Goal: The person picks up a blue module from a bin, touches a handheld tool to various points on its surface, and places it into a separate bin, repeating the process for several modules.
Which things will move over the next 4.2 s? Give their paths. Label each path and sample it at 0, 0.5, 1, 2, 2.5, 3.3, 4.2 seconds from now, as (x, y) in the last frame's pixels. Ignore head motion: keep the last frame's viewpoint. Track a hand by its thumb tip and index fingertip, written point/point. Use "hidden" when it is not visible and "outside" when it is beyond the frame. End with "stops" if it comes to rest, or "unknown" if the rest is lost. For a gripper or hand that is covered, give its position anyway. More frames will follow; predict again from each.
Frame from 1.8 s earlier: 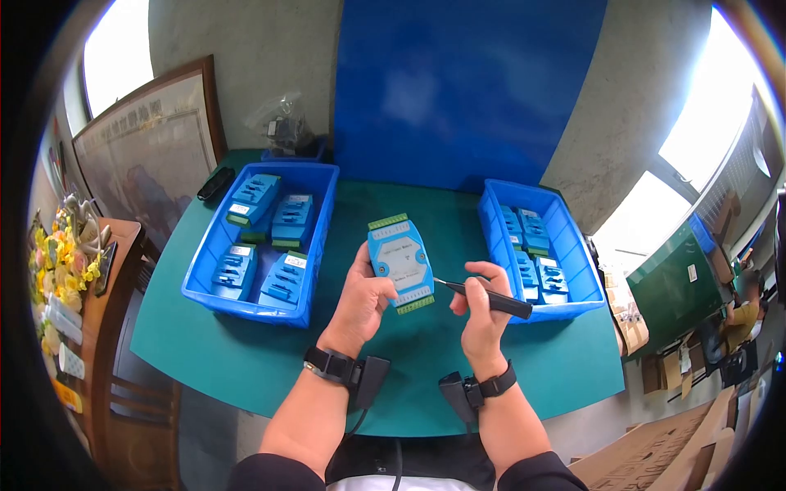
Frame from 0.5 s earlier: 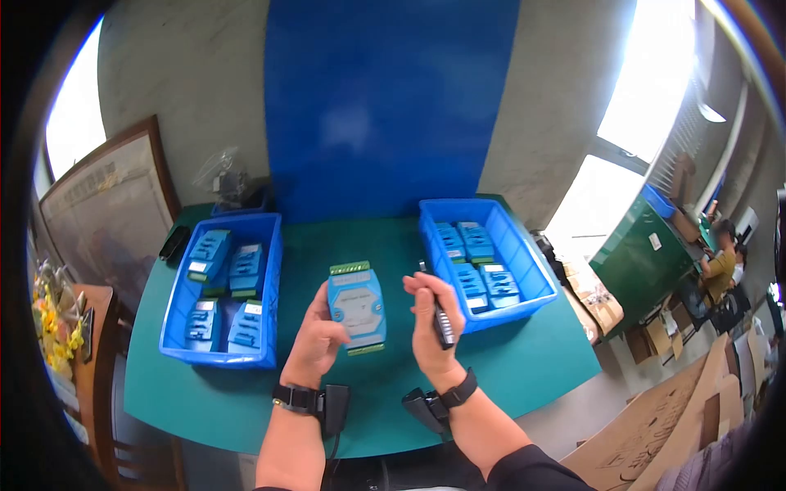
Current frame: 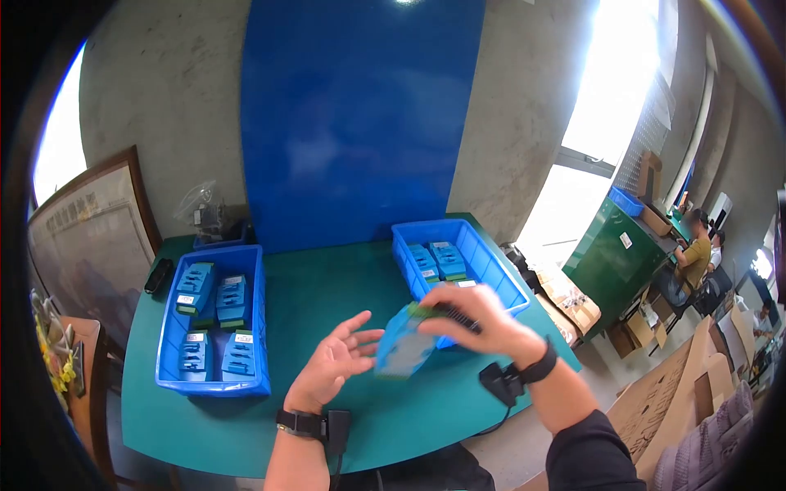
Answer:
black pen-shaped tester tool: (457, 317) (483, 234) (476, 255) (384, 332) (382, 328) (397, 352) (390, 352)
blue module with green terminals: (405, 340) (461, 228) (460, 249) stops
blue module with green terminals: (194, 287) (194, 287) (194, 287) (205, 275) (238, 251) (332, 322) (316, 323)
left hand: (371, 361)/(370, 317) (340, 330)/(338, 315) (337, 327)/(337, 314) (209, 290)/(191, 271) (221, 240)/(228, 240) (311, 317)/(332, 309) (322, 331)/(315, 301)
right hand: (427, 329)/(430, 309) (474, 233)/(479, 219) (466, 258)/(468, 250) (357, 328)/(355, 328) (357, 325)/(355, 325) (362, 341)/(365, 344) (356, 344)/(358, 354)

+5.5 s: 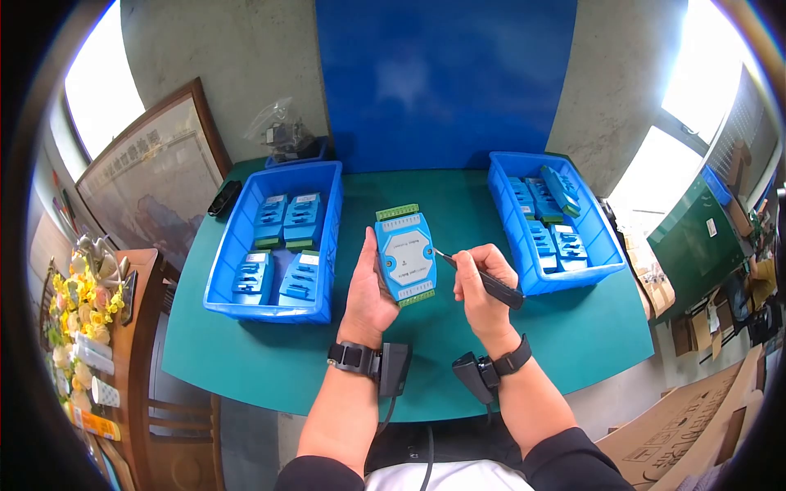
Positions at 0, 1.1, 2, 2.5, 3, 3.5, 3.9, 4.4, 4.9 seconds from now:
black pen-shaped tester tool: (489, 282) (488, 276) (488, 265) (461, 275) (478, 282) (499, 270) (502, 276) (504, 280) (494, 287)
blue module with green terminals: (405, 255) (427, 267) (438, 248) (404, 251) (396, 246) (400, 248) (419, 256) (422, 257) (431, 261)
left hand: (363, 232)/(405, 226) (394, 237)/(434, 238) (394, 236)/(412, 239) (392, 246)/(411, 234) (393, 255)/(394, 228) (384, 251)/(391, 223) (414, 285)/(415, 228) (419, 290)/(419, 228) (426, 295)/(429, 234)
right hand: (458, 253)/(458, 266) (460, 257)/(455, 242) (453, 255)/(466, 232) (429, 278)/(436, 242) (445, 264)/(432, 275) (475, 245)/(474, 240) (472, 257)/(474, 261) (475, 260)/(478, 267) (460, 272)/(461, 271)

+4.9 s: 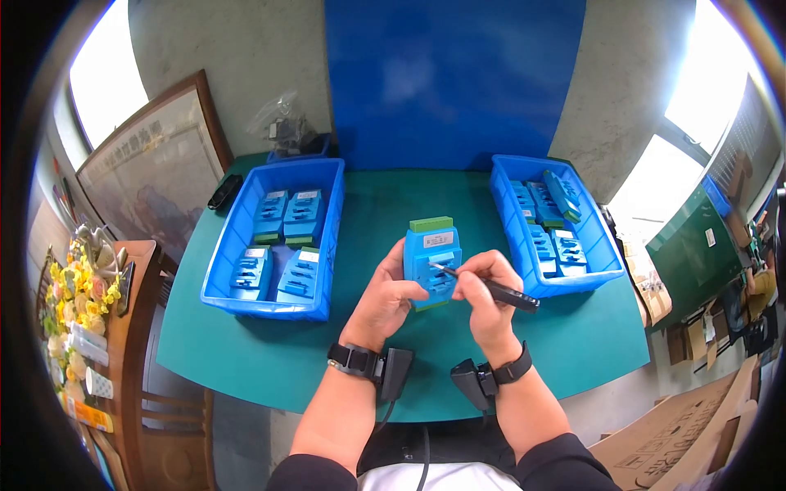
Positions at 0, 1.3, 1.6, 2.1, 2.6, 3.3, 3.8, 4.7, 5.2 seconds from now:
black pen-shaped tester tool: (495, 290) (581, 197) (546, 190) (485, 247) (466, 271) (465, 269) (485, 264) (460, 292) (482, 275)
blue module with green terminals: (432, 261) (544, 185) (532, 191) stops
blue module with green terminals: (298, 275) (298, 275) (298, 275) (298, 275) (298, 275) (292, 237) (434, 261) (397, 247) (400, 248)
left hand: (426, 296)/(431, 235) (402, 245)/(415, 233) (398, 246)/(410, 235) (407, 250)/(416, 241) (323, 201)/(316, 201) (288, 218)/(282, 217) (425, 243)/(391, 229) (371, 232)/(382, 234) (378, 234)/(388, 237)
right hand: (461, 274)/(463, 272) (549, 184)/(567, 192) (528, 195)/(548, 182) (448, 237)/(459, 229) (440, 262)/(442, 259) (440, 260)/(442, 257) (451, 257)/(458, 244) (436, 285)/(428, 274) (466, 264)/(455, 261)

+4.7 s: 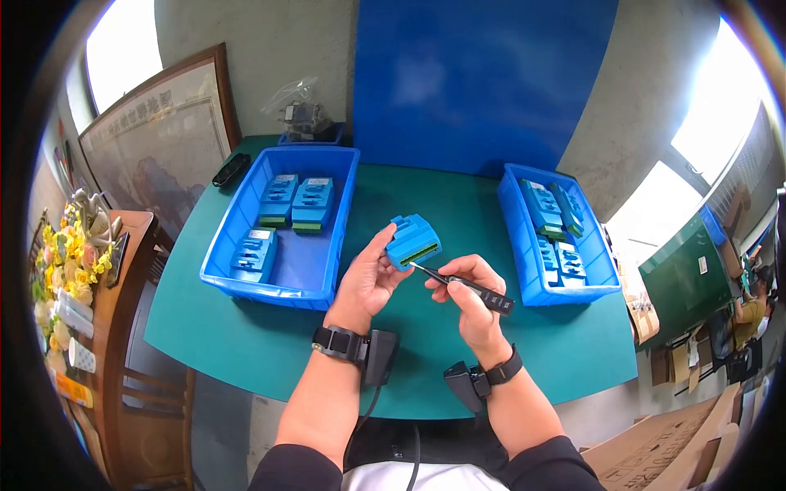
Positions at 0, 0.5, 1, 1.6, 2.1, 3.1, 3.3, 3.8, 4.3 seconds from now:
black pen-shaped tester tool: (474, 291) (495, 276) (489, 267) (472, 270) (478, 285) (485, 284) (493, 278) (502, 278) (494, 282)
blue module with green terminals: (411, 242) (413, 244) (435, 245) (422, 250) (404, 237) stops
left hand: (388, 225)/(396, 228) (394, 228)/(401, 232) (428, 252)/(423, 227) (393, 222)/(435, 241) (399, 234)/(374, 217) (418, 251)/(396, 217) stops
right hand: (452, 282)/(443, 271) (480, 265)/(470, 261) (464, 248)/(468, 238) (443, 265)/(459, 238) (454, 282)/(443, 273) (458, 280)/(449, 279) (467, 271)/(458, 273) (481, 265)/(471, 268) (464, 271)/(460, 268)

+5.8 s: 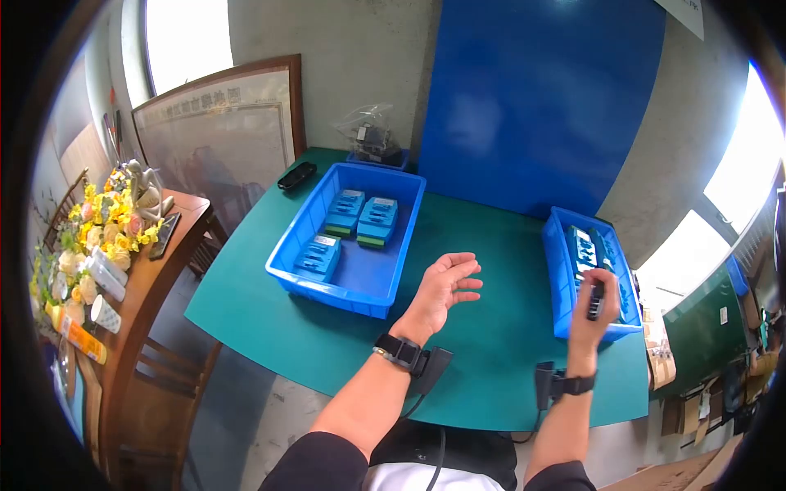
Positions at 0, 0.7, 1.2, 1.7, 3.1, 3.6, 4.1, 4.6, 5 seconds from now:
black pen-shaped tester tool: (596, 298) (526, 301) (528, 300) (526, 300) (526, 333) (525, 334) (524, 336) (517, 340) (533, 321)
blue module with green terminals: (318, 258) (318, 258) (333, 260) (429, 217) (465, 265) (464, 268) (469, 269) (477, 273) (483, 276)
left hand: (471, 261)/(472, 257) (369, 225)/(351, 208) (349, 272)/(327, 241) (403, 185)/(427, 193) (450, 249)/(470, 245) (442, 238)/(468, 240) (449, 240)/(471, 242) (445, 242)/(480, 248) (449, 243)/(488, 252)
right hand: (591, 277)/(590, 273) (518, 291)/(521, 286) (524, 290)/(528, 284) (519, 286)/(523, 281) (506, 316)/(509, 312) (505, 319)/(509, 317) (504, 320)/(506, 321) (491, 326)/(494, 326) (518, 300)/(522, 300)

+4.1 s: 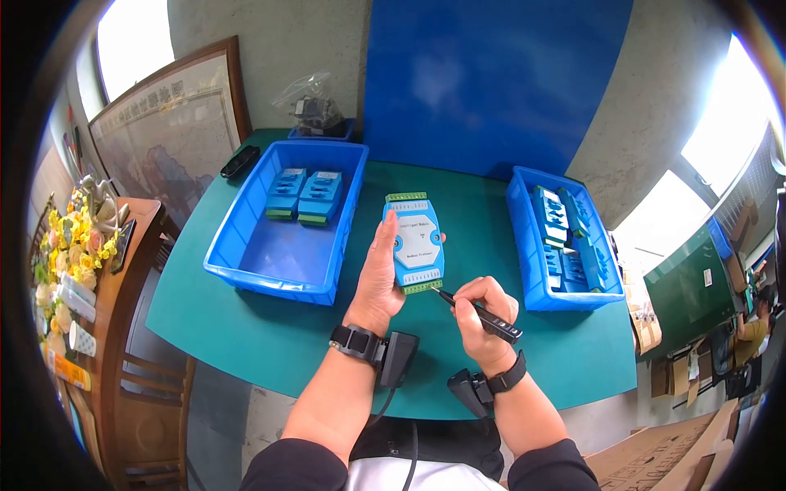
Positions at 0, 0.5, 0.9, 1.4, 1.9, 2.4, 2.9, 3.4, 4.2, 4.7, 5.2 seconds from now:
black pen-shaped tester tool: (485, 318) (476, 323) (495, 299) (473, 305) (504, 296) (484, 295) (483, 294) (492, 282) (607, 263) (606, 262) (571, 267)
blue module with green terminals: (414, 243) (423, 247) (430, 251) (439, 254) (444, 259) (449, 264) (446, 262) (444, 258) (575, 250) (573, 254) (558, 254)
left hand: (387, 212)/(417, 211) (381, 214)/(429, 218) (386, 216)/(438, 221) (403, 223)/(446, 232) (422, 228)/(448, 230) (442, 244)/(447, 236) (431, 237)/(447, 236) (411, 221)/(436, 223) unknown
right hand: (459, 300)/(463, 301) (444, 309)/(447, 308) (475, 275)/(479, 275) (449, 290)/(454, 284) (481, 271)/(495, 262) (459, 280)/(473, 265) (461, 278)/(473, 264) (455, 269)/(479, 260) (590, 251)/(596, 256) (588, 250)/(598, 250) (563, 248)/(574, 250)

